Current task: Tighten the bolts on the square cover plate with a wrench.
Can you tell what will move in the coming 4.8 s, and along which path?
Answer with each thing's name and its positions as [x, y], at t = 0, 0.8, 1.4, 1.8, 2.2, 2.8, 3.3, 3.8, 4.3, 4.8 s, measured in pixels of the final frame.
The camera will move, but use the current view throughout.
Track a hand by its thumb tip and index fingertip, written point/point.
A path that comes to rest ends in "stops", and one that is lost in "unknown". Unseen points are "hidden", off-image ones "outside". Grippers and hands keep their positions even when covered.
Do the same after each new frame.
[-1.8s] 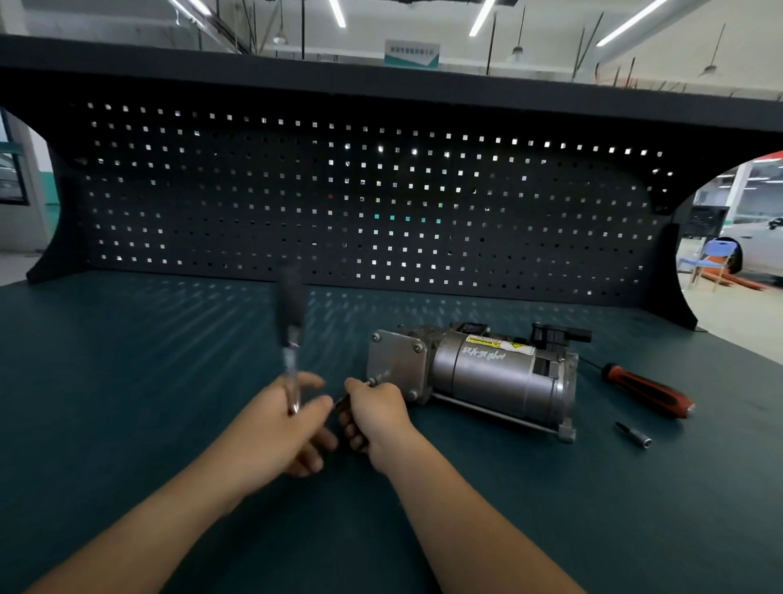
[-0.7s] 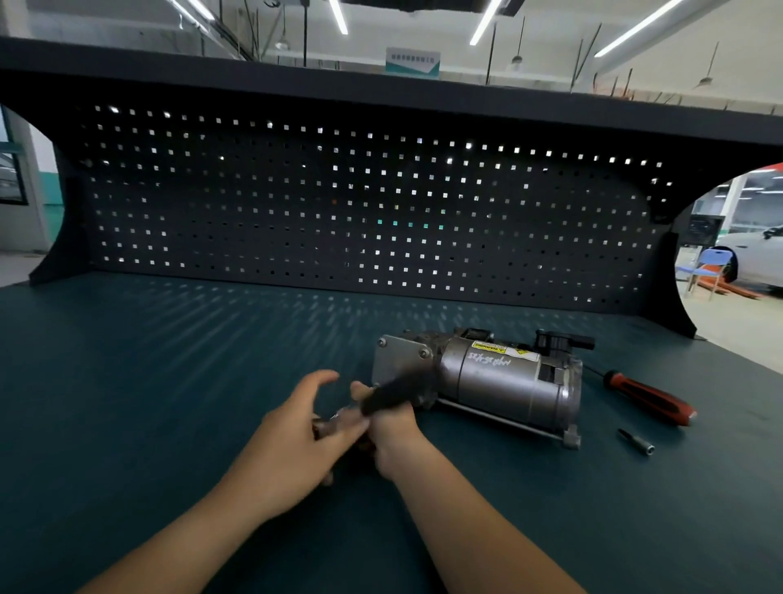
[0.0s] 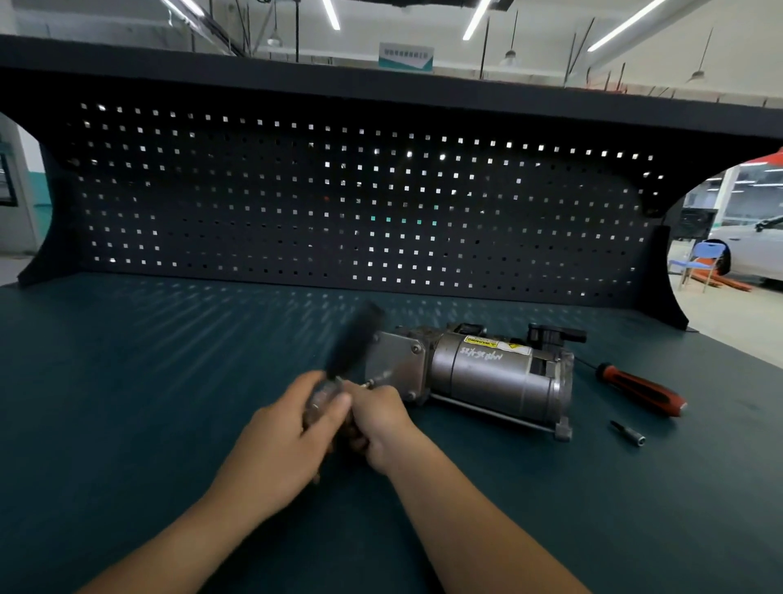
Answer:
ratchet wrench with black handle and extension bar: [328, 389] [260, 410] [260, 404] [277, 413] [269, 388] [259, 399] [289, 415] [279, 418] [288, 428] [292, 424]
silver air compressor with square cover plate: [472, 374] [472, 374] [472, 374] [470, 371] [476, 370] [480, 371] [481, 370] [491, 374] stops
left hand: [339, 376]/[333, 378] [329, 427]/[347, 392] [326, 433]/[352, 403] [349, 432]/[377, 415] [346, 416]/[356, 413] [332, 393]/[324, 413] [375, 412]/[377, 441] [352, 424]/[375, 449] [369, 442]/[379, 465] [351, 438]/[374, 467]
right hand: [337, 385]/[335, 398] [337, 381]/[337, 403] [382, 310]/[396, 324] [460, 315]/[474, 350] [473, 317]/[490, 358] [474, 315]/[495, 357] [474, 321]/[495, 359] [426, 340]/[422, 371] [369, 366]/[353, 397] [371, 366]/[355, 397]

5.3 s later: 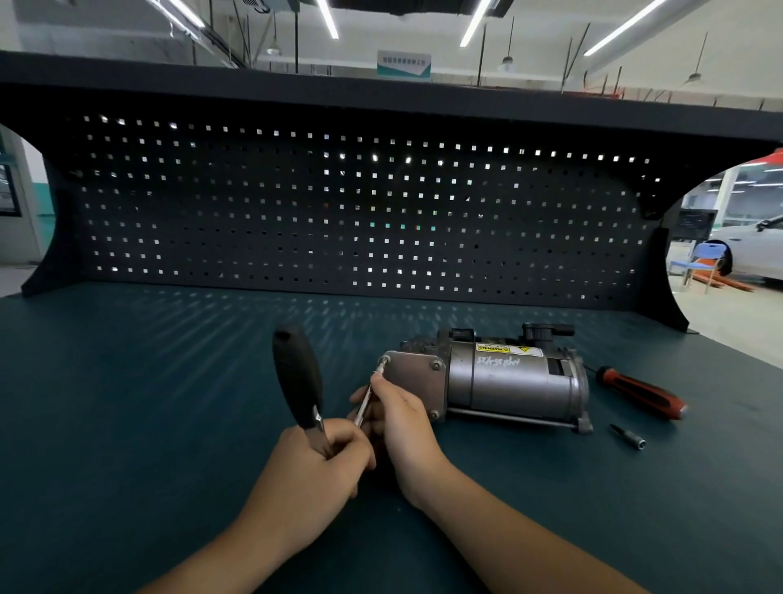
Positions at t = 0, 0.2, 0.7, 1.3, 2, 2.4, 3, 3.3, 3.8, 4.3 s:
ratchet wrench with black handle and extension bar: [319, 438] [294, 423] [256, 411] [245, 409] [271, 422] [320, 459] [357, 461] [392, 479] [327, 421] [306, 429]
left hand: [355, 443]/[374, 473] [348, 436]/[372, 464] [337, 412]/[353, 390] [337, 398]/[346, 391] [361, 439]/[377, 431] [396, 481]/[425, 430] [385, 465]/[415, 424] [385, 469]/[425, 467] [394, 452]/[419, 418] [362, 426]/[386, 388]
right hand: [367, 373]/[349, 405] [366, 372]/[367, 407] [473, 305]/[471, 311] [453, 388]/[469, 324] [451, 398]/[466, 324] [451, 396]/[467, 323] [451, 400]/[468, 326] [451, 402]/[469, 327] [449, 397]/[469, 325] [447, 393]/[469, 325]

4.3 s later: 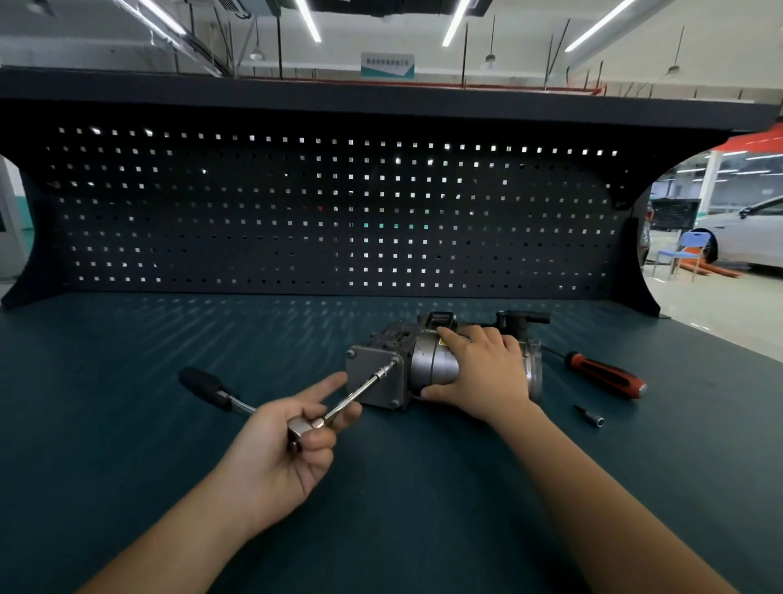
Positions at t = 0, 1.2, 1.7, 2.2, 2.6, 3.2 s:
ratchet wrench with black handle and extension bar: [272, 420] [247, 436] [260, 442] [211, 421] [191, 410] [238, 519]
silver air compressor with square cover plate: [443, 365] [447, 367] [448, 367] [445, 386] [415, 396] [389, 390]
left hand: [326, 415]/[350, 379] [326, 438]/[336, 437] [338, 460]/[356, 468] [298, 421]/[315, 416] [275, 406]/[306, 379] [293, 505]/[337, 450]
right hand: [416, 383]/[436, 317] [526, 364]/[516, 353] [513, 386]/[525, 333] [517, 453]/[534, 363] [389, 432]/[451, 400] [430, 395]/[433, 338]

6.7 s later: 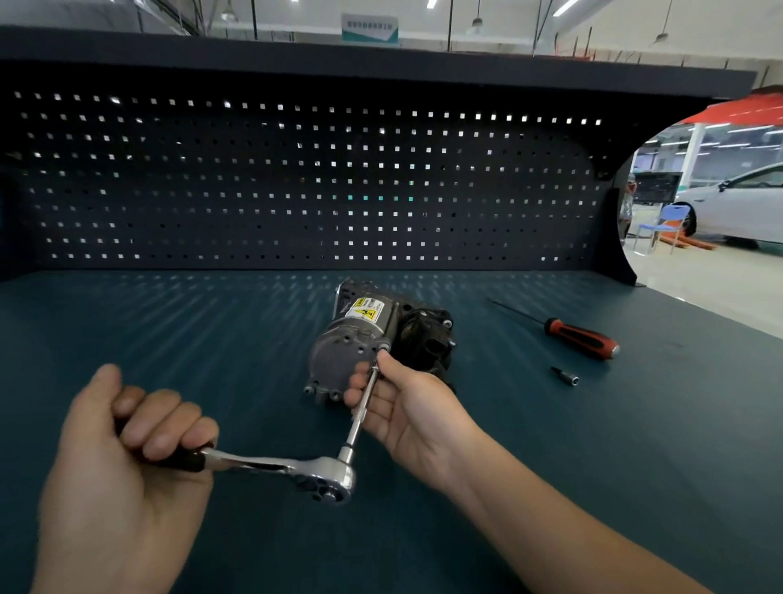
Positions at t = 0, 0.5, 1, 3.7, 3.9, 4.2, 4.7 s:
ratchet wrench with black handle and extension bar: [275, 467] [319, 584] [201, 549] [144, 512] [172, 488] [231, 403] [290, 296]
right hand: [371, 354]/[349, 373] [348, 389]/[320, 412] [278, 430]/[264, 430] [263, 417]/[244, 443] [312, 360]/[307, 373] [361, 309]/[346, 305] [369, 260]/[337, 363]

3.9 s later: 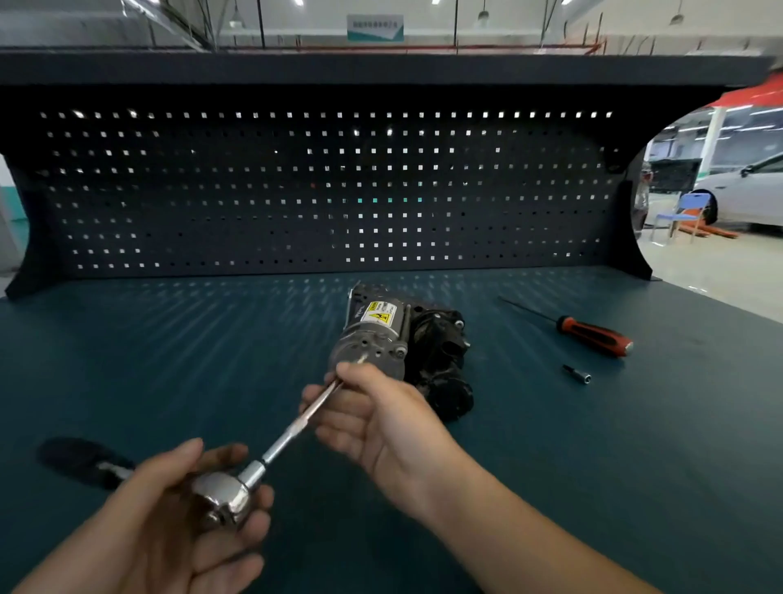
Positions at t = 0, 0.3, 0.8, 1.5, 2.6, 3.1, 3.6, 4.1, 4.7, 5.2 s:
ratchet wrench with black handle and extension bar: [202, 487] [252, 407] [305, 304] [618, 308] [606, 376] stops
silver air compressor with square cover plate: [399, 343] [399, 343] [399, 343] [399, 343] [396, 351] [387, 352] [432, 338] [433, 328] [382, 342] [378, 348]
left hand: [217, 430]/[249, 458] [260, 370]/[283, 377] [323, 290]/[329, 305] [379, 323]/[370, 280] [366, 326]/[377, 307] [290, 325]/[301, 335] [310, 304]/[301, 301] [381, 291]/[377, 294] [321, 307]/[301, 323] [283, 295]/[285, 315]
right hand: [327, 365]/[323, 377] [373, 315]/[358, 311] [379, 271]/[351, 368] [588, 310]/[603, 341] [481, 327]/[486, 314] [433, 331]/[430, 316] [517, 308]/[531, 301] [425, 393]/[414, 355] [422, 371]/[470, 285] [442, 323]/[485, 271]

